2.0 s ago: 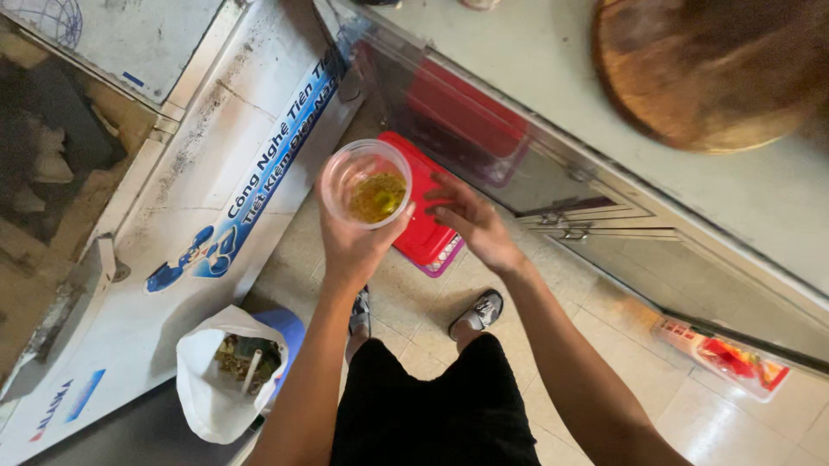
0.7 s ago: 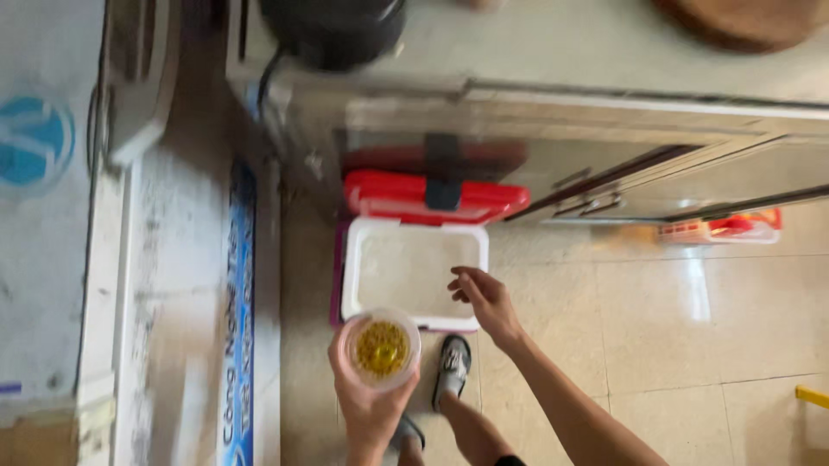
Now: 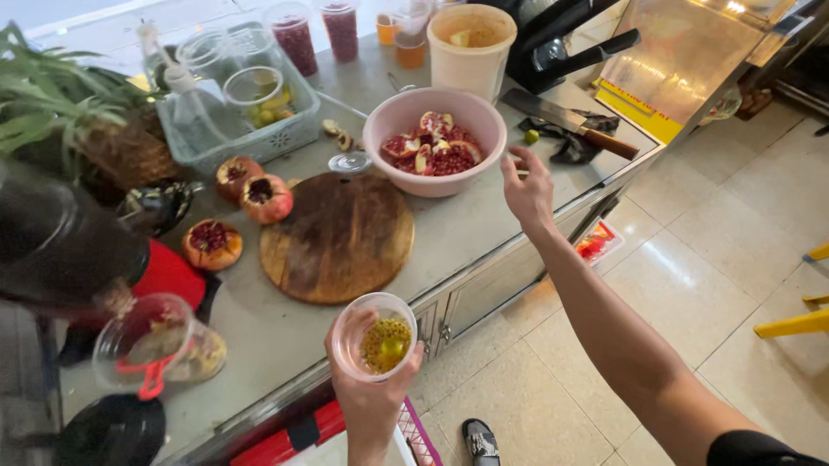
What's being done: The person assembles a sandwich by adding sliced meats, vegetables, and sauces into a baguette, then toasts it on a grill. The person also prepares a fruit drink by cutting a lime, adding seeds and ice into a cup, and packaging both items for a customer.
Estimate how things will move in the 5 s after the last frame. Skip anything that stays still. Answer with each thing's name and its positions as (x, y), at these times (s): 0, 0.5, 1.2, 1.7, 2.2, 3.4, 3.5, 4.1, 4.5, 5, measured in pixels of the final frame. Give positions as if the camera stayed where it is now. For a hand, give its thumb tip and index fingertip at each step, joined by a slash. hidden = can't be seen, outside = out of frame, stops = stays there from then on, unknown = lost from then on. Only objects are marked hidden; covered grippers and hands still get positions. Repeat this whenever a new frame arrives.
clear plastic drink cup: (376, 338) (432, 240) (410, 232) (343, 315) outside outside outside outside outside outside
pink bowl of pomegranate: (434, 140) (462, 161) (475, 184) (475, 184) (475, 184) hidden hidden hidden hidden hidden
metal slotted ladle: (402, 85) (402, 85) (405, 106) (332, 64) outside outside outside outside (333, 465) outside
left hand: (418, 348)/(354, 308) (471, 253)/(417, 215) (447, 235)/(386, 210) (387, 313)/(316, 296) outside outside outside outside outside outside
right hand: (500, 156)/(507, 146) (518, 167)/(526, 138) (409, 119)/(413, 120) (368, 83)/(337, 65) (362, 456)/(365, 443) outside outside outside outside/(364, 465) outside

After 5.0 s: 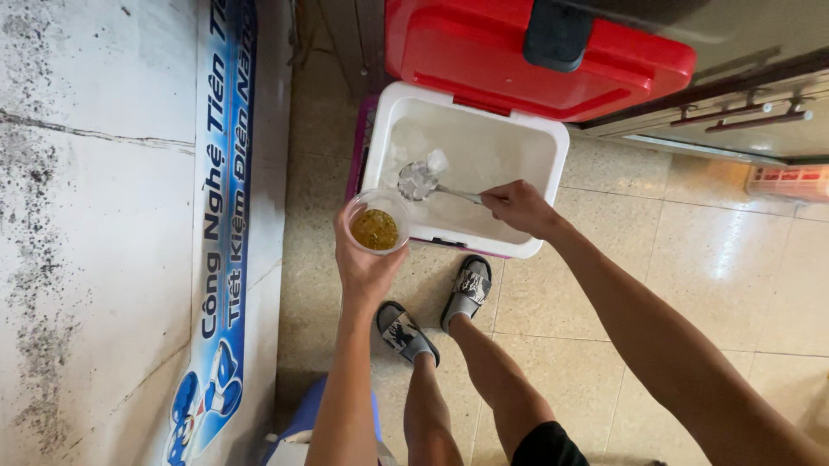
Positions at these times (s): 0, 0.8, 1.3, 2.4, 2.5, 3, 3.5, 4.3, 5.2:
clear plastic drink cup: (377, 223) (392, 215) (367, 238) (427, 194) (453, 180) (402, 195) (357, 216) (389, 200) (477, 185)
metal slotted ladle: (427, 185) (444, 143) (444, 148) (513, 150) (519, 135) (461, 131) (416, 179) (446, 178) (527, 134)
left hand: (409, 242)/(361, 198) (430, 230)/(369, 188) (407, 255)/(351, 217) (450, 211)/(397, 165) (477, 203)/(422, 151) (438, 211)/(372, 170) (396, 231)/(333, 200) (416, 221)/(360, 187) (491, 204)/(426, 144)
right hand: (484, 198)/(482, 198) (487, 191)/(481, 172) (477, 190)/(473, 173) (580, 189)/(570, 183) (581, 211)/(571, 193) (499, 188)/(493, 168) (450, 197)/(448, 199) (488, 205)/(486, 202) (541, 215)/(539, 190)

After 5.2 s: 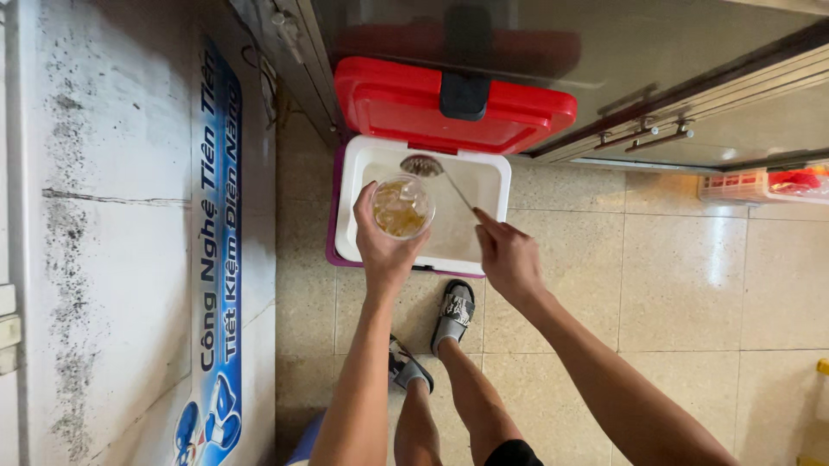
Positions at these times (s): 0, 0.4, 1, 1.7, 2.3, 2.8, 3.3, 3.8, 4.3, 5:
clear plastic drink cup: (400, 208) (393, 228) hidden hidden outside outside stops
red cooler lid: (453, 107) (452, 110) (416, 196) stops
metal slotted ladle: (431, 168) (371, 168) hidden hidden hidden hidden hidden hidden hidden hidden
left hand: (432, 225)/(374, 182) (433, 256)/(356, 188) unknown
right hand: (479, 230)/(476, 210) (516, 136)/(523, 82) outside outside unknown

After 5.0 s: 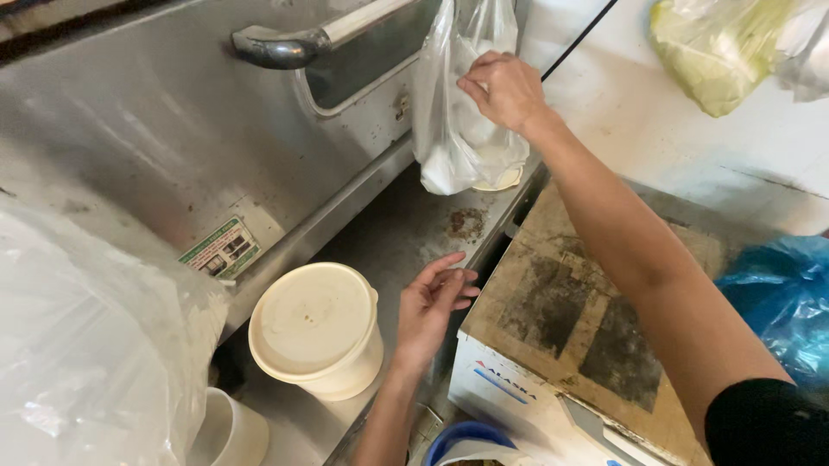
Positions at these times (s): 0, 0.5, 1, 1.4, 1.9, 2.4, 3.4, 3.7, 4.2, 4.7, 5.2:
clear plastic cup carrier bag: (469, 110) (604, 289) outside outside hidden hidden hidden hidden hidden hidden hidden
left hand: (458, 275)/(464, 255) (559, 288)/(596, 294) outside unknown
right hand: (463, 76)/(467, 77) (634, 281)/(620, 258) outside unknown

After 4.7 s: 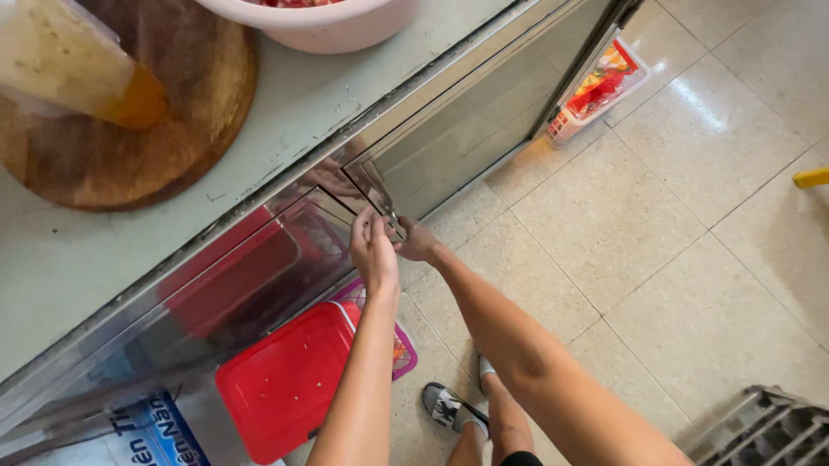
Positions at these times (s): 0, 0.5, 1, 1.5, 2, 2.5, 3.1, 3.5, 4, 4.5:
clear plastic drink cup: (75, 71) (75, 71) (75, 71) (75, 71) (75, 71) (75, 71) (75, 71) (75, 71) outside outside
clear plastic cup carrier bag: (54, 62) (54, 62) (54, 62) (54, 62) (54, 62) (54, 62) (54, 62) (54, 62) outside (25, 46)
metal-framed glass cabinet door: (473, 116) (537, 140) (689, 180) (574, 100) (574, 100) (574, 100) (724, 186) (597, 234) (471, 143) (471, 143)
wrapped black straw: hidden hidden hidden hidden hidden hidden (576, 192) (507, 217) outside outside
left hand: (373, 217)/(372, 205) (396, 208)/(405, 202) (420, 170)/(419, 159) (376, 214)/(380, 204) (372, 192)/(377, 182) (367, 211)/(375, 200) (457, 158)/(465, 146) (205, 148)/(174, 140) (89, 34)/(4, 22) (85, 54)/(86, 70)
right hand: (394, 243)/(396, 215) (476, 254)/(468, 238) (625, 179)/(692, 111) (370, 167)/(381, 156) (371, 184)/(387, 149) (386, 168)/(385, 151) (689, 164)/(681, 171) (618, 182)/(595, 188) outside unknown

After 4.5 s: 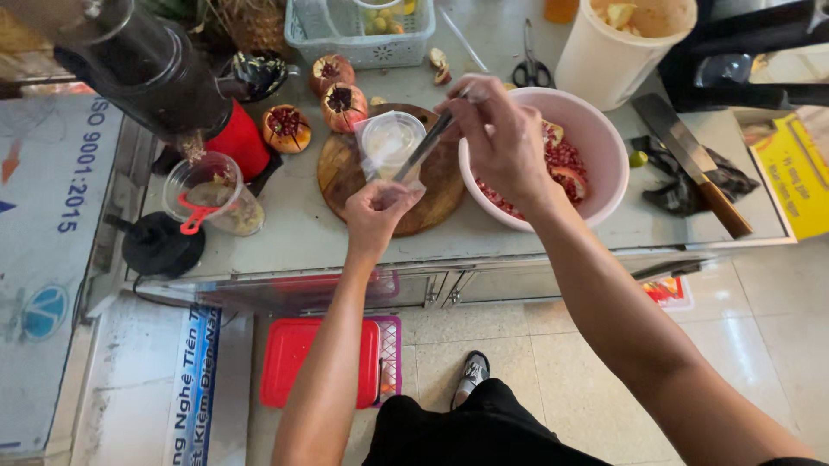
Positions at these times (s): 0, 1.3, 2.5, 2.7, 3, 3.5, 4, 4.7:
clear plastic drink cup: (392, 148) outside outside outside outside outside outside outside
clear plastic cup lid: (392, 138) outside outside outside outside outside outside outside
clear plastic cup carrier bag: (391, 171) outside outside outside outside outside outside outside
wrapped black straw: (425, 145) hidden outside outside outside outside hidden hidden
left hand: (413, 190)/(404, 189) outside outside outside outside outside outside outside
right hand: (456, 106)/(455, 97) outside outside outside outside outside unknown

